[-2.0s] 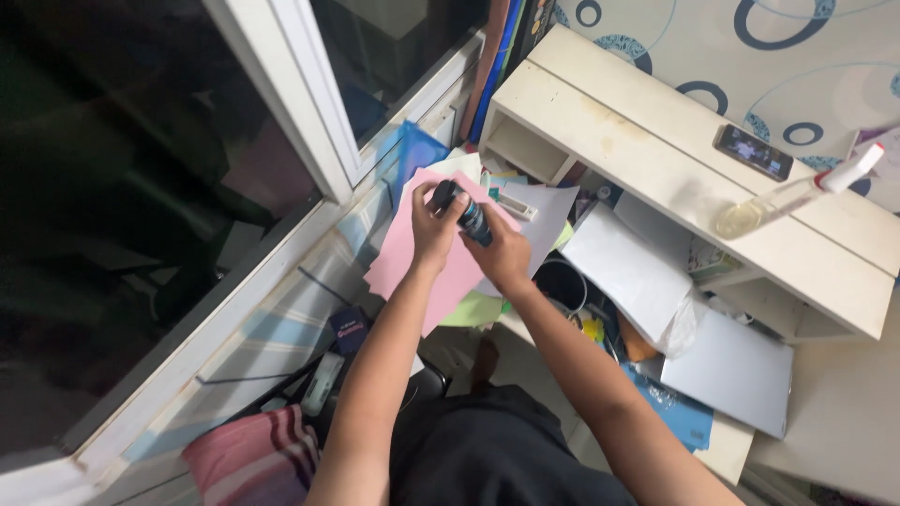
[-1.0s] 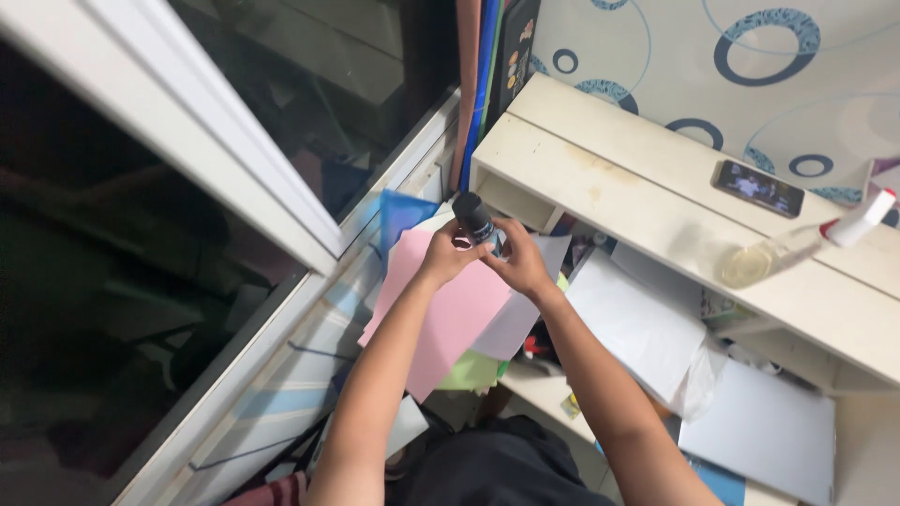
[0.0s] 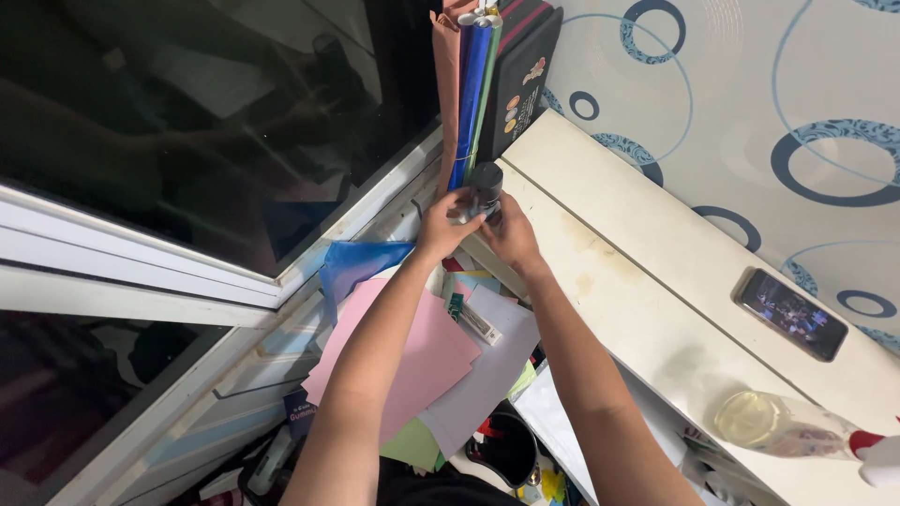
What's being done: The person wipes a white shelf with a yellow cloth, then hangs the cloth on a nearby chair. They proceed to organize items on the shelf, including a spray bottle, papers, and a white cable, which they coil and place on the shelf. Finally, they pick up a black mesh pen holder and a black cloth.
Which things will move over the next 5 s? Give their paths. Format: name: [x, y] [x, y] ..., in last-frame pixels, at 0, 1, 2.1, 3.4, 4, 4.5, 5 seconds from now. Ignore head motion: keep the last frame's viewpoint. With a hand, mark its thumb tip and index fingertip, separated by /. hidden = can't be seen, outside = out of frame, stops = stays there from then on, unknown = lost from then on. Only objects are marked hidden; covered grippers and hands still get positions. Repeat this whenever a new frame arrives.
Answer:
teal sunscreen tube: [456, 304] [456, 304] [456, 304] [520, 317] [582, 382] stops
left hand: [484, 217]/[470, 192] [439, 269]/[426, 220] [397, 385]/[400, 349] [450, 346]/[449, 321] [504, 424]/[512, 397] [465, 437]/[472, 401] [474, 407]/[476, 384]
right hand: [479, 223]/[491, 188] [482, 273]/[516, 231] [456, 394]/[465, 373] [538, 324]/[547, 318] [559, 431]/[582, 416] [491, 423]/[503, 409] [494, 395]/[511, 388]

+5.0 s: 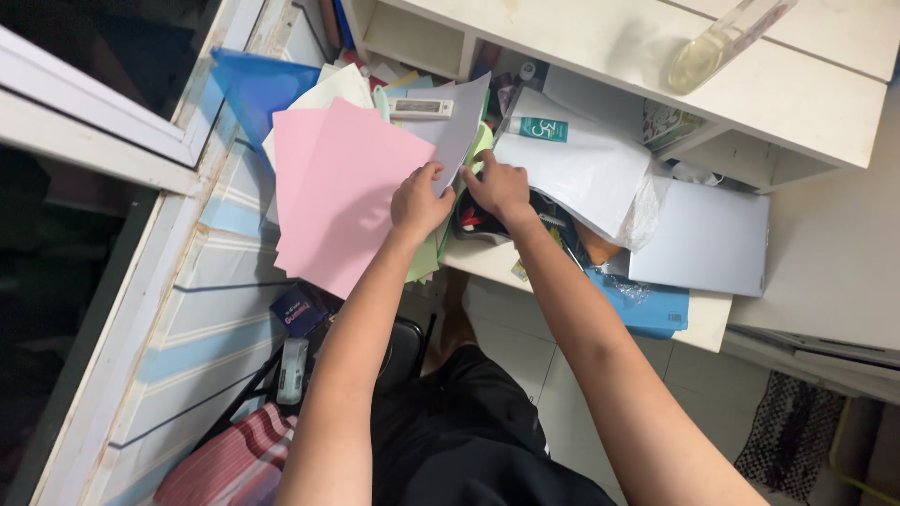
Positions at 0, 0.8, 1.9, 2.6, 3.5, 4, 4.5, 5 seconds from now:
stack of white, green and red sheets: [453, 141] [425, 137] [456, 122] [449, 132] [442, 153] stops
black wired earphones: hidden hidden hidden [471, 144] [664, 159] [693, 198] stops
white papers in clear plastic sleeve: [584, 169] [584, 169] [584, 169] [584, 169] [584, 169] [584, 169] [584, 169] [624, 123]
left hand: [448, 192]/[442, 172] [422, 151]/[412, 134] [484, 159]/[459, 128] [457, 134]/[449, 117] [518, 204]/[511, 163] [565, 244]/[559, 215] [571, 261]/[548, 234] [560, 224]/[547, 202]
right hand: [463, 169]/[476, 163] [493, 139]/[482, 125] [519, 130]/[513, 120] [484, 131]/[487, 128] [760, 148]/[758, 163] [736, 208]/[765, 168] [569, 256]/[558, 245] [610, 152]/[629, 106]

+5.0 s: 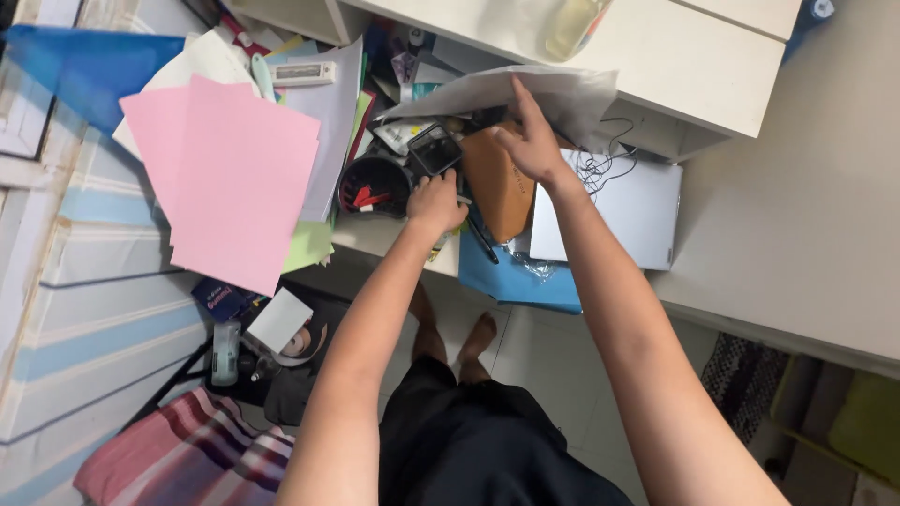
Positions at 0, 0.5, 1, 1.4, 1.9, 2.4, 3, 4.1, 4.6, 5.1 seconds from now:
white papers in clear plastic sleeve: [506, 96] [466, 84] [524, 126] [599, 180] [633, 184] [590, 234] stops
short white cable: hidden hidden [384, 114] [384, 114] [384, 114] [384, 114] [384, 114] hidden hidden [450, 113]
left hand: [463, 204]/[452, 181] [415, 117]/[410, 89] [460, 132]/[462, 124] [530, 142]/[516, 116] [542, 187]/[522, 163] [509, 210]/[501, 177] [436, 148]/[429, 131] [385, 102]/[393, 94] [399, 115]/[422, 85] [451, 99]/[459, 96]
right hand: [496, 128]/[514, 76] [487, 110]/[500, 66] [501, 137]/[500, 112] [643, 212]/[638, 165] [596, 290]/[600, 247] [558, 260]/[554, 232] [494, 180]/[490, 161] [438, 95]/[436, 81] [457, 96]/[452, 64] [451, 135]/[472, 83]

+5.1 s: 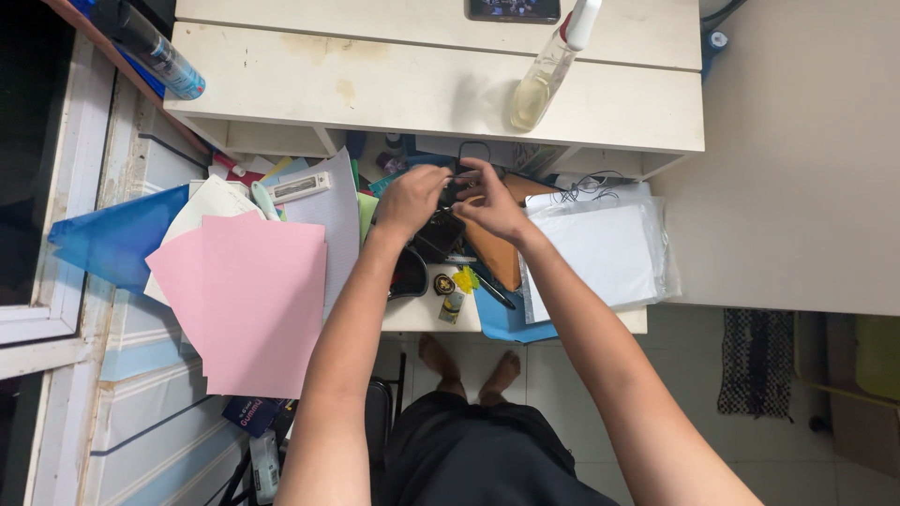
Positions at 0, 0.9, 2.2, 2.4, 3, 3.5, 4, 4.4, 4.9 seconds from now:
short white cable: [447, 190] [473, 215] [485, 215] [531, 233] [620, 238] [534, 197] [462, 159] [487, 134] [470, 122]
black power adapter with cord: hidden [494, 216] [532, 216] stops
left hand: [446, 178]/[451, 173] [475, 223]/[469, 200] [479, 202]/[478, 205] [523, 210]/[521, 210] [570, 235]/[569, 222] [517, 184]/[501, 151] [470, 139]/[472, 147] [483, 126]/[483, 134] [443, 93]/[450, 93]
right hand: [453, 208]/[461, 161] [474, 254]/[482, 176] [539, 210]/[542, 194] [525, 232]/[520, 212] [646, 227]/[619, 225] [552, 187]/[540, 173] [490, 155]/[482, 140] [508, 120]/[506, 118] [490, 107]/[490, 109]

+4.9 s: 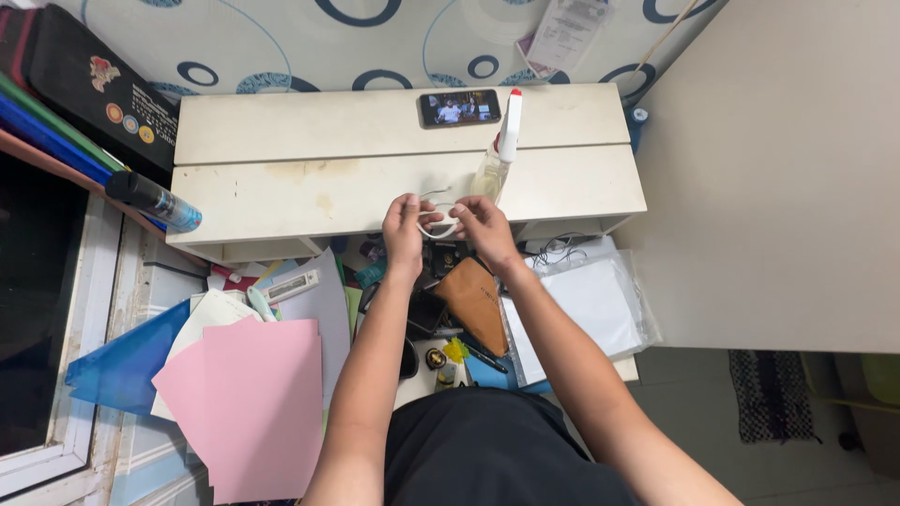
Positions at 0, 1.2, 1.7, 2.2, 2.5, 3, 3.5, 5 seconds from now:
short white cable: [439, 222] [554, 178] [482, 196] [507, 191] [518, 199] [522, 185] [520, 182] [517, 177]
clear spray bottle with white and red trigger: [495, 166] [620, 146] stops
left hand: [412, 198]/[419, 197] [535, 170]/[538, 169] [472, 190]/[476, 187] [518, 192]/[510, 177] [507, 200]/[509, 200] [506, 200]/[508, 198] [532, 184]/[509, 170] [510, 172]/[515, 168]
right hand: [455, 205]/[456, 204] [588, 193]/[598, 184] [489, 186]/[486, 177] [529, 181]/[517, 182] [534, 184]/[525, 183] [538, 175]/[533, 169] [538, 184]/[534, 175] [526, 170]/[527, 161]

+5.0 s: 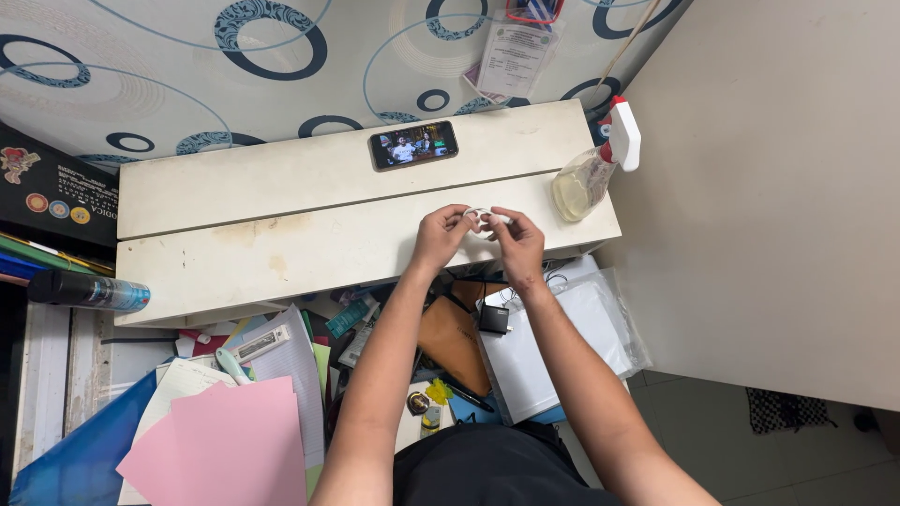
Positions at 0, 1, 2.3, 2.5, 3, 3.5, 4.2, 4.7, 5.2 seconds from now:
short white cable: [481, 222] [473, 225] [477, 228] [473, 224] [479, 221] [466, 249] [462, 310] [506, 274] [495, 294]
left hand: [473, 217]/[479, 211] [454, 214]/[460, 220] [459, 235]/[473, 228] [460, 227]/[474, 221] [469, 228]/[478, 225] [450, 249]/[459, 244] [448, 311]/[457, 302] [496, 285]/[496, 276] [469, 305]/[470, 294]
right hand: [489, 216]/[489, 205] [490, 215]/[487, 210] [493, 215]/[488, 219] [490, 215]/[485, 220] [506, 204]/[498, 211] [500, 225]/[492, 238] [492, 280]/[491, 298] [542, 264]/[537, 257] [532, 262]/[515, 260]

